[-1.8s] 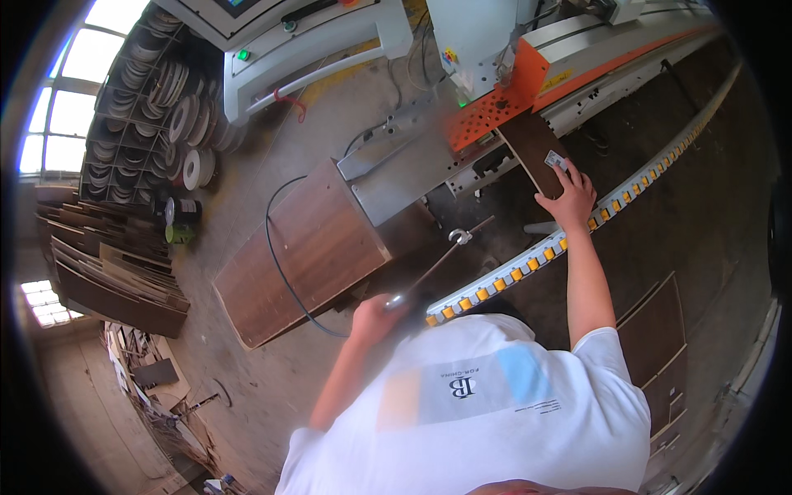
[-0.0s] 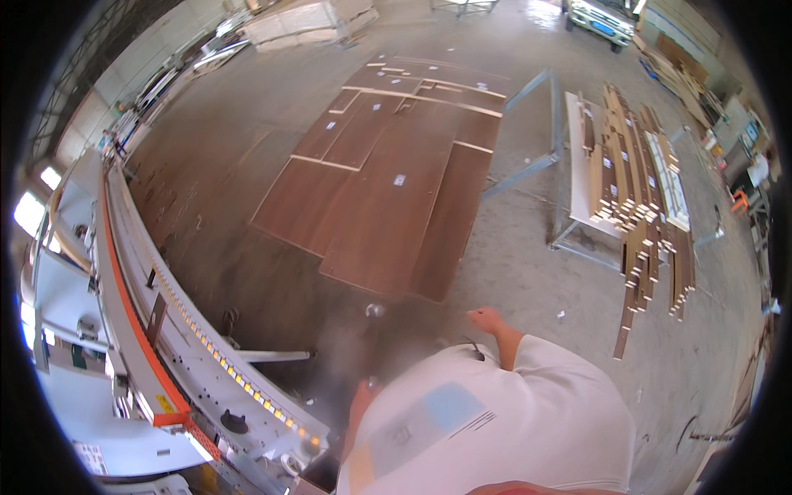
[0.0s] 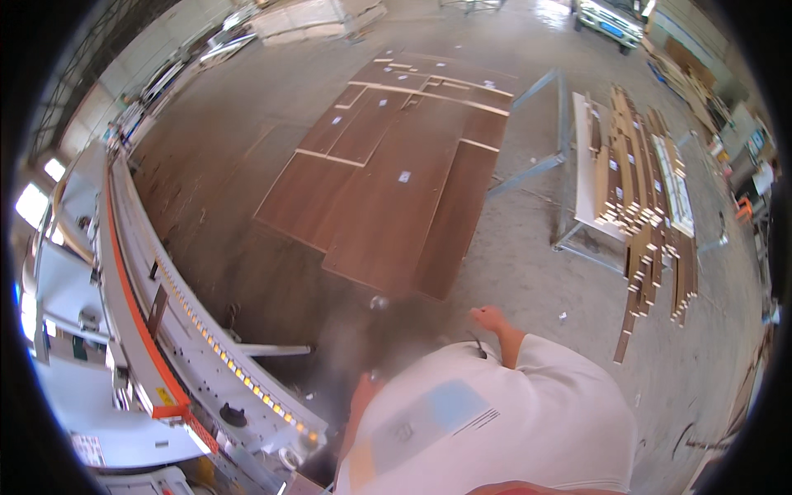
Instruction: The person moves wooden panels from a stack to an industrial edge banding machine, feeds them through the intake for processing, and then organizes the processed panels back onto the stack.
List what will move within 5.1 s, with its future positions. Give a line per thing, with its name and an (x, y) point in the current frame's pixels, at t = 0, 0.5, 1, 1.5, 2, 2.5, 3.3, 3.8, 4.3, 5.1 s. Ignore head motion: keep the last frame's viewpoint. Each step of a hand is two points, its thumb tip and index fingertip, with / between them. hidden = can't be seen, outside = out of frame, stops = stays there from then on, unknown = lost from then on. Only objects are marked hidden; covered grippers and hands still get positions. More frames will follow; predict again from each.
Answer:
air blow gun with long nozzle: (375, 366) (374, 310) (361, 373) (341, 441) outside outside hidden hidden hidden hidden
large wide brown panel: (395, 194) (395, 194) (395, 194) (395, 194) (395, 194) (395, 194) (395, 194) (396, 207) (366, 230) (319, 327)
left hand: (383, 380)/(371, 376) (389, 327)/(379, 331) (373, 384)/(368, 385) (367, 444)/(362, 442) outside outside (364, 329)/(368, 329) (388, 284)/(389, 295) (350, 327)/(350, 336) (276, 450)/(287, 453)
right hand: (468, 313)/(475, 319) (470, 299)/(477, 303) (485, 310)/(488, 317) (394, 284)/(399, 295) (376, 339)/(386, 337) (416, 317)/(427, 318) (434, 289)/(440, 297) (497, 313)/(503, 316) (451, 286)/(456, 290) (427, 242)/(426, 251)

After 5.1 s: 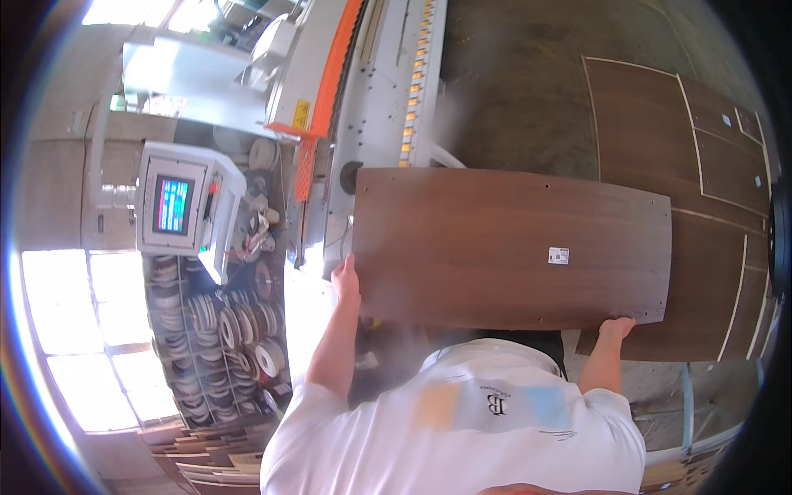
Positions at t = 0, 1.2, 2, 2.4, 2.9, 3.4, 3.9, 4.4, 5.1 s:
large wide brown panel: (514, 250) (430, 224) (429, 224) (439, 221) (435, 226) (434, 229) (434, 229) (434, 229) (426, 230)
left hand: (349, 256)/(355, 261) (355, 252)/(347, 243) stops
right hand: (635, 316)/(626, 310) (559, 301)/(544, 303) (580, 305)/(567, 300) (630, 314)/(625, 308) (624, 316)/(619, 316) (619, 318)/(625, 309) (619, 318)/(625, 309) (619, 318)/(625, 310) (626, 314)/(630, 306)

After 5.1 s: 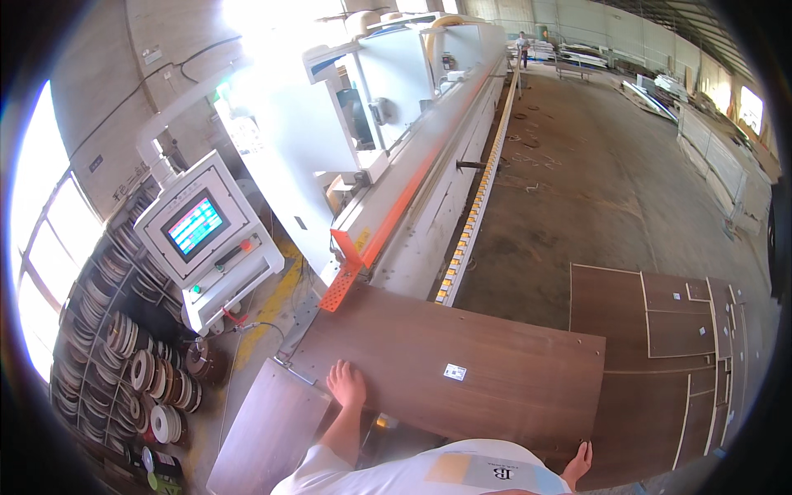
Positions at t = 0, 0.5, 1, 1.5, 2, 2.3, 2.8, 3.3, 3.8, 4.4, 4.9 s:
large wide brown panel: (445, 369) (446, 369) (440, 376) (476, 339) (492, 304) (479, 166) stops
left hand: (357, 372)/(347, 363) (357, 372)/(347, 362) (356, 374)/(346, 365) (368, 343)/(360, 334) (415, 339)/(412, 324) (427, 354)/(429, 335) (425, 355)/(425, 338) (485, 472)/(488, 465) (525, 471)/(526, 471) (591, 473)/(595, 473) outside
right hand: (587, 444)/(588, 441) (590, 439)/(590, 437) (596, 435)/(599, 441) (600, 402)/(602, 406) (550, 424)/(568, 420) (510, 482)/(510, 488) outside outside outside outside (697, 450)/(699, 450)

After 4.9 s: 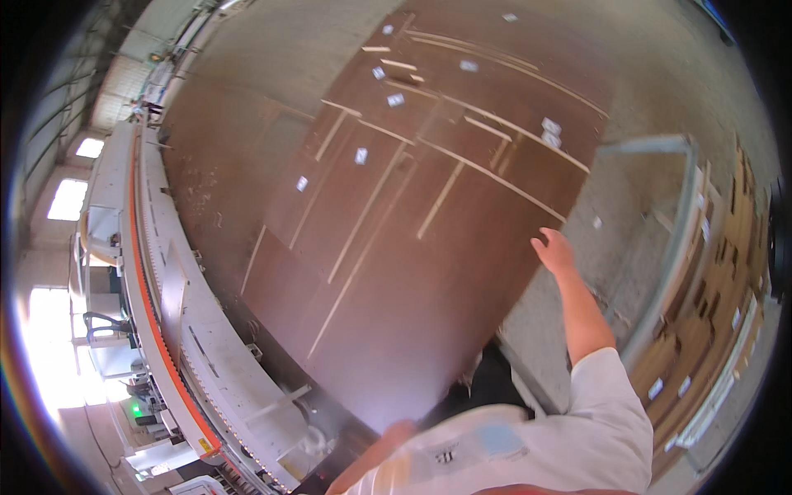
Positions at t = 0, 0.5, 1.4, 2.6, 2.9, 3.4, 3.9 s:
pair of narrow brown strips: (497, 116) (495, 108) (492, 146) (472, 434) (504, 452) (613, 440) (665, 447)
left hand: (415, 431)/(415, 429) (427, 411)/(430, 413) (455, 386)/(455, 381) (475, 460)/(480, 437) (514, 480)/(518, 459) (624, 471)/(628, 455) (654, 477)/(659, 455)
right hand: (536, 240)/(546, 228) (562, 166)/(579, 137) (538, 243)/(558, 214) (512, 494)/(521, 490) outside outside outside

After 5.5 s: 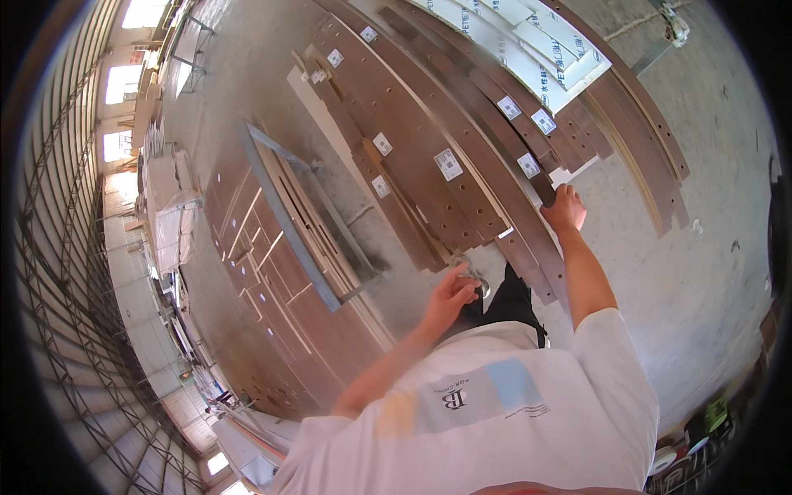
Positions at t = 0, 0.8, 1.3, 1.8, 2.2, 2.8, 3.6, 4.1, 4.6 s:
pair of narrow brown strips: (468, 105) (422, 56) (422, 56) (422, 56) (422, 56) hidden hidden hidden hidden
long brown panel with drilled holes: hidden hidden hidden hidden (251, 232) (251, 232) (250, 226) (254, 241) (264, 256)
left hand: (471, 287)/(466, 266) (462, 299)/(462, 284) (441, 331)/(439, 321) (419, 374)/(420, 370) (423, 358)/(423, 353) (340, 325)/(341, 321) (265, 232)/(258, 226) (273, 258)/(272, 254) (269, 283)/(274, 286)
right hand: (547, 208)/(560, 192) (544, 191)/(572, 173) (531, 207)/(530, 193) (370, 328)/(366, 322) (340, 322)/(336, 317) (317, 269)/(318, 252) stops

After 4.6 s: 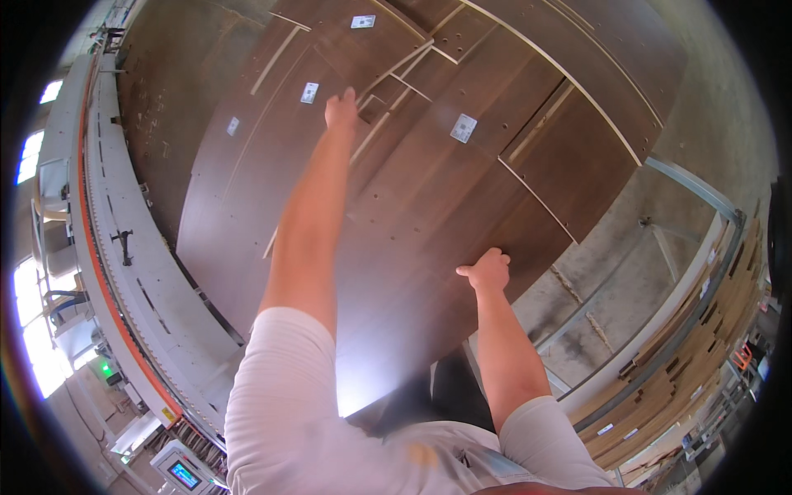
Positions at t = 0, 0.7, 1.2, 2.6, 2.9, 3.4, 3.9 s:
pair of small square brown panels: (365, 37) (307, 245) (335, 403) (287, 481) (280, 477) stops
long brown panel with drilled holes: (464, 124) (464, 124) (462, 139) (255, 377) (231, 400) (241, 420) (248, 396)
left hand: (358, 90)/(349, 96) (325, 307)/(323, 291) (350, 431)/(348, 421) (300, 487)/(302, 480) (289, 480)/(291, 476) (289, 469)/(290, 466) (239, 459)/(239, 456)
right hand: (463, 272)/(492, 259) (470, 266)/(501, 252) (448, 200)/(444, 205) (313, 416)/(330, 398) (254, 404)/(267, 395) (229, 400)/(238, 394) (226, 393)/(231, 381)

